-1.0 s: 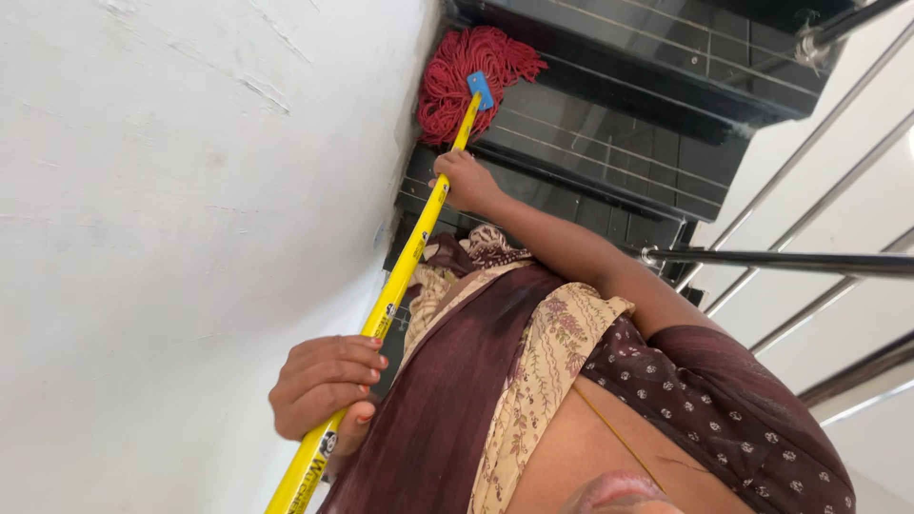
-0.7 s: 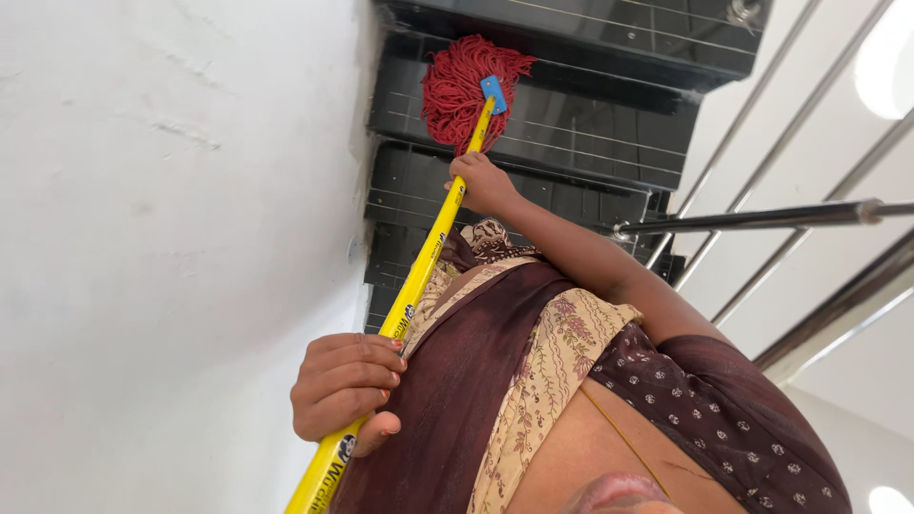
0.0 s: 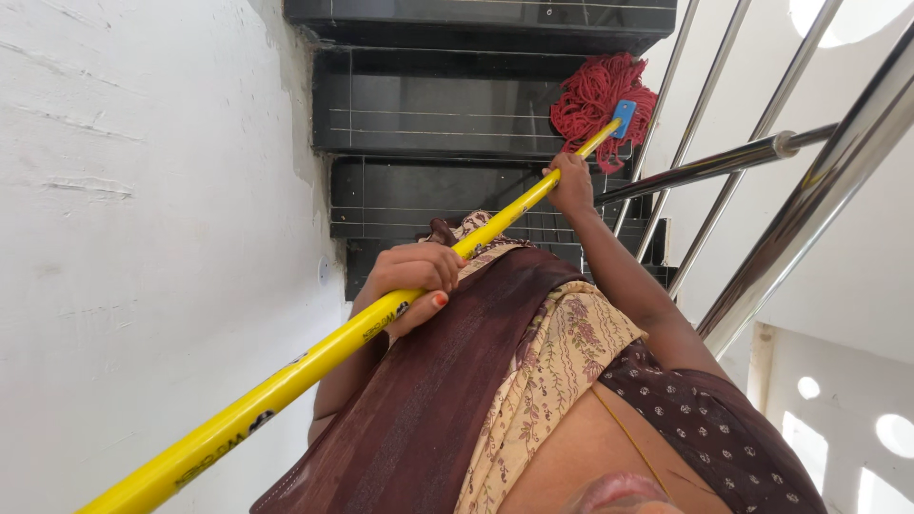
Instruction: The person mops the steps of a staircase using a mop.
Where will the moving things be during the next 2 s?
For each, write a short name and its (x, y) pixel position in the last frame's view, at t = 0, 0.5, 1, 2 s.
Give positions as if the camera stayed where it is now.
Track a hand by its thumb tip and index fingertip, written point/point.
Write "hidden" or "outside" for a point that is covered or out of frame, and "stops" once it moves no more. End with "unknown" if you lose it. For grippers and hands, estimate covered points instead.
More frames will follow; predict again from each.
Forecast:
red string mop with yellow handle: (497, 224) (429, 212) (415, 206) (465, 223)
left hand: (442, 300)/(431, 302) (377, 363)/(378, 347) (424, 251)/(410, 257) (433, 261)/(423, 268)
right hand: (545, 170)/(554, 168) (437, 182)/(446, 173) (414, 187)/(427, 181) (489, 198)/(498, 195)

